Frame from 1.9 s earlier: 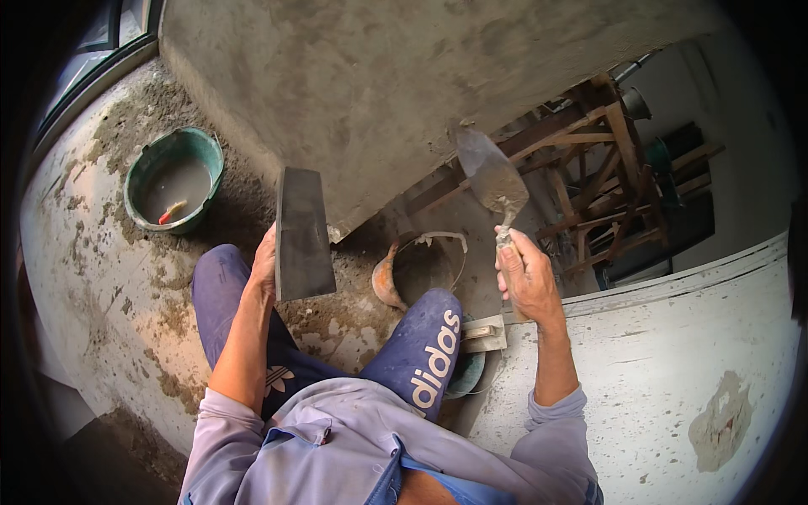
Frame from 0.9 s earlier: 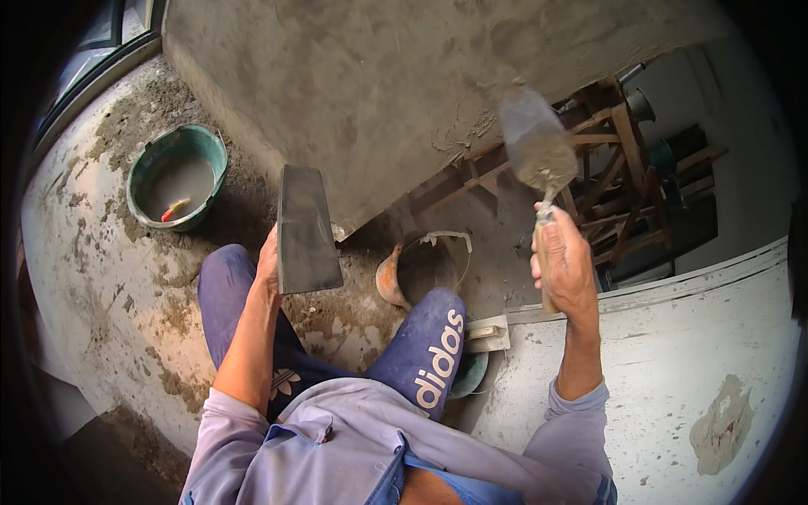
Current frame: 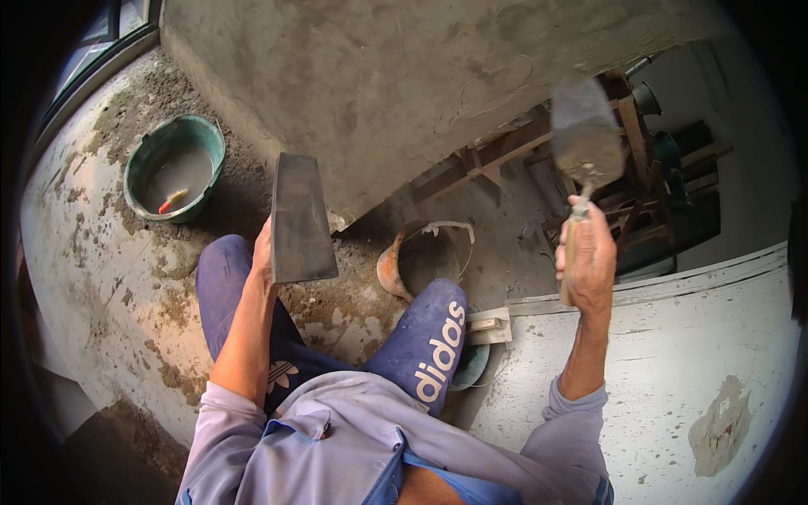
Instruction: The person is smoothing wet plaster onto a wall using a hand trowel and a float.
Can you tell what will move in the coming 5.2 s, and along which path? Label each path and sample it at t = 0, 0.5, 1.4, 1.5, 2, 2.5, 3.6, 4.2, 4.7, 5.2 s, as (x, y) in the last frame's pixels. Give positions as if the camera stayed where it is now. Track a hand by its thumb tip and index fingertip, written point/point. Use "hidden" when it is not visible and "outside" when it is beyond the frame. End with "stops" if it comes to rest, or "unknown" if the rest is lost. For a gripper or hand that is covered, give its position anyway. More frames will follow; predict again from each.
black rectangular plastering float: (300, 218) (295, 222) (274, 231) (276, 245) (269, 221) (309, 247) (294, 223) (284, 217) (280, 219) (279, 209)
pointed trowel with wooden handle: (587, 154) (570, 150) (422, 254) (402, 264) (407, 262) (409, 235) (564, 127) (549, 143) (419, 213) (681, 145)
left hand: (282, 214)/(296, 201) (280, 215)/(294, 208) (252, 239)/(265, 230) (258, 247)/(272, 235) (260, 224)/(271, 210) (299, 241)/(312, 231) (277, 224)/(291, 218) (264, 208)/(279, 197) (259, 213)/(273, 202) (261, 202)/(277, 189)
right hand: (584, 218)/(569, 199) (564, 223)/(547, 213) (442, 292)/(416, 300) (441, 307)/(410, 322) (432, 314)/(420, 312) (431, 291)/(442, 267) (555, 200)/(558, 187) (542, 223)/(543, 204) (436, 265)/(439, 252) (647, 228)/(634, 189)

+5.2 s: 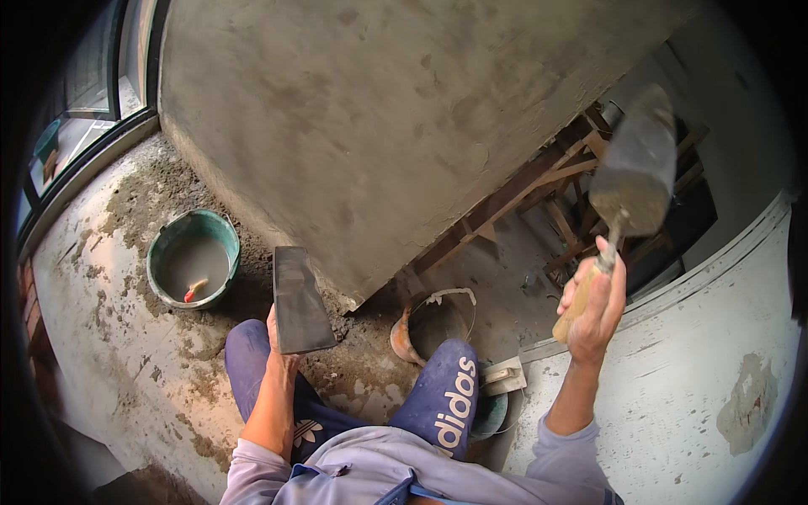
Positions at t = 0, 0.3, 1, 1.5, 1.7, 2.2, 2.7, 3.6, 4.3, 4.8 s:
black rectangular plastering float: (299, 300) (222, 244) (186, 267) (214, 253) (320, 246) (441, 165) (425, 193) (438, 160) (303, 299) (312, 292)
pointed trowel with wooden handle: (631, 187) (531, 323) (464, 327) (460, 329) (453, 328) (451, 327) (445, 325) (441, 328) (436, 327) (432, 333)
left hand: (283, 295)/(296, 283) (204, 239)/(213, 226) (176, 262)/(175, 264) (207, 262)/(191, 223) (311, 258)/(309, 213) (425, 186)/(450, 135) (411, 203)/(440, 160) (429, 159)/(461, 117) (299, 294)/(276, 277) (312, 288)/(298, 269)
right hand: (609, 272)/(597, 239) (526, 355)/(514, 346) (460, 362)/(449, 360) (451, 363)/(441, 359) (444, 364)/(436, 369) (442, 364)/(435, 367) (435, 366)/(437, 360) (434, 367)/(434, 364) stops

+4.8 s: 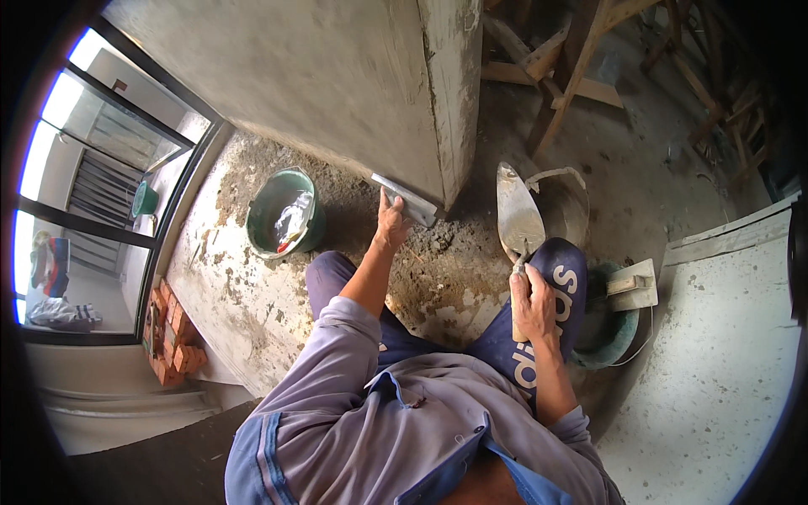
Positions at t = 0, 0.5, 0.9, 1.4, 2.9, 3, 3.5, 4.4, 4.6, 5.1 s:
black rectangular plastering float: (405, 199) (386, 148) (270, 86) (404, 193) (353, 65) (396, 146) (286, 0) (360, 77) (312, 37) (339, 43)
pointed trowel with wooden handle: (520, 225) (525, 218) (533, 213) (533, 217) (513, 219) (511, 224) (514, 221) (526, 217) stops
left hand: (401, 196)/(387, 182) (371, 139)/(370, 127) (295, 101)/(288, 82) (399, 186)/(394, 174) (354, 81)/(336, 29) (390, 161)/(385, 120) (285, 9)/outside (358, 77)/(323, 37) (321, 36)/(286, 4) (345, 49)/(315, 11)
right hand: (514, 276)/(523, 267) (517, 266)/(521, 261) (524, 262)/(525, 261) (525, 269)/(529, 261) (507, 269)/(516, 261) (508, 267)/(519, 258) (514, 269)/(524, 261) (525, 265)/(529, 267) stops

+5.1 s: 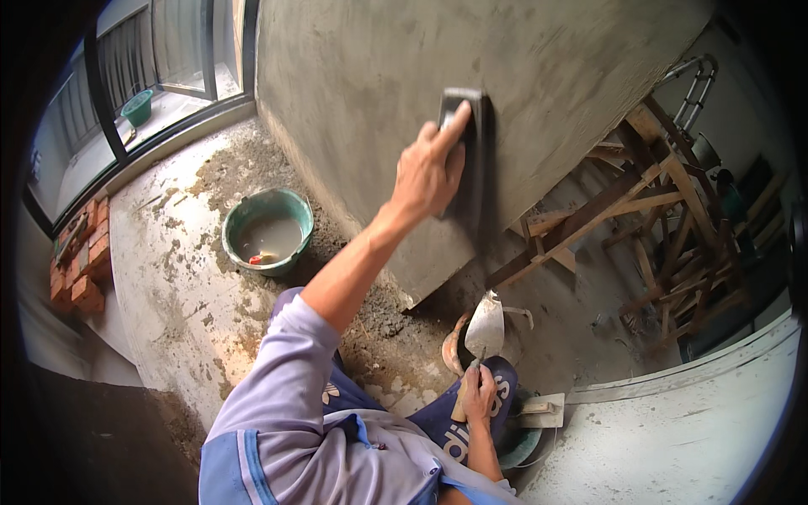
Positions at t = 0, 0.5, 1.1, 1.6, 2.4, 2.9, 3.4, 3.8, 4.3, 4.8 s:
black rectangular plastering float: (462, 151) (462, 198) (487, 81) (450, 242) (435, 284) (427, 318) (426, 311) (424, 313) stops
pointed trowel with wooden handle: (485, 333) (496, 337) (532, 348) (522, 324) (540, 299) (595, 175) (597, 173) (592, 156) (596, 171) (598, 168)
left hand: (459, 157)/(469, 116) (460, 188)/(474, 149) (478, 92)/(501, 49) (431, 251)/(446, 207) (424, 293)/(439, 259) (417, 324)/(428, 296) (416, 318)/(426, 292) (414, 318)/(423, 291) stops
right hand: (472, 368)/(471, 371) (480, 369)/(475, 373) (492, 385)/(501, 378) (517, 385)/(536, 371) (517, 374)/(542, 350) (598, 270)/(602, 246) (613, 263)/(612, 246) (618, 242)/(610, 231) (614, 266)/(612, 248) (623, 258)/(610, 244)

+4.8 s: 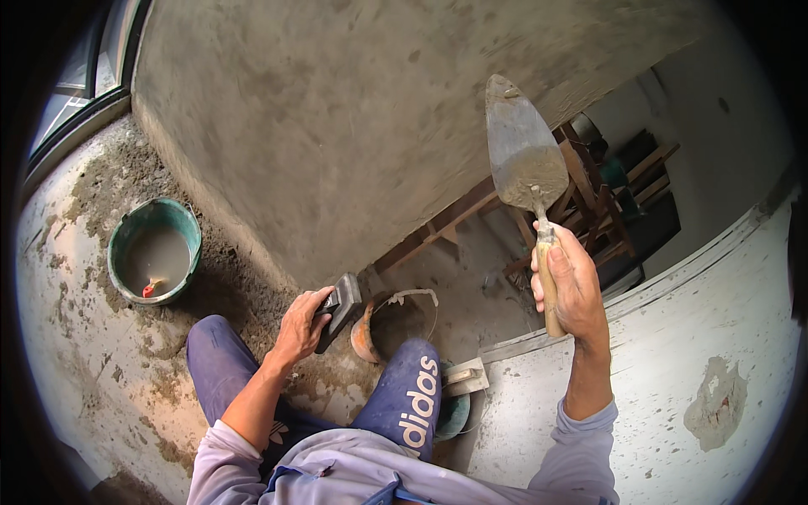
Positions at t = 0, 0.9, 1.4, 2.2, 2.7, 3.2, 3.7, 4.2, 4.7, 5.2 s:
black rectangular plastering float: (335, 312) (286, 309) (287, 295) (306, 302) (310, 306) (495, 105) (356, 258) (324, 276) (311, 275) (528, 60)
pointed trowel with wooden handle: (526, 164) (346, 333) (378, 342) (510, 191) (534, 184) (583, 249) (433, 322) (418, 318) (410, 319) (408, 317)
left hand: (327, 317)/(331, 287) (286, 317)/(287, 297) (273, 298)/(285, 284) (299, 290)/(307, 279) (301, 290)/(309, 276) (473, 103)/(519, 64) (349, 239)/(375, 201) (320, 250)/(340, 216) (311, 248)/(328, 215) (535, 57)/(576, 36)
right hand: (555, 243)/(534, 229) (401, 348)/(381, 360) (416, 378)/(418, 362) (527, 276)/(522, 252) (550, 264)/(546, 241) (557, 312)/(548, 288) (425, 360)/(414, 354) (410, 355)/(400, 350) (403, 354)/(395, 359) (399, 358)/(391, 364)

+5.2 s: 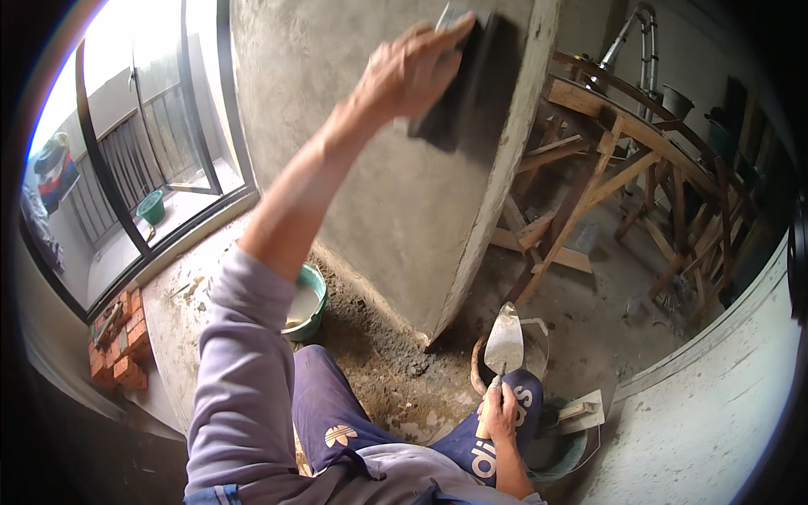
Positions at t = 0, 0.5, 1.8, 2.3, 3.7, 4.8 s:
black rectangular plastering float: (444, 73) (473, 25) (444, 111) (413, 338) (414, 326) (389, 304)
pointed trowel with wooden handle: (504, 347) (499, 346) (487, 351) (488, 352) (499, 352) (501, 361)
left hand: (449, 66)/(461, 23) (474, 16)/outside (493, 44)/(491, 3) (410, 336)/(415, 314) (405, 317)/(393, 310) (380, 294)/(377, 284)
right hand: (492, 388)/(487, 395) (486, 385)/(483, 387) (481, 392)/(479, 389) (476, 394)/(478, 392) (485, 396)/(486, 387) (507, 406)/(498, 394)

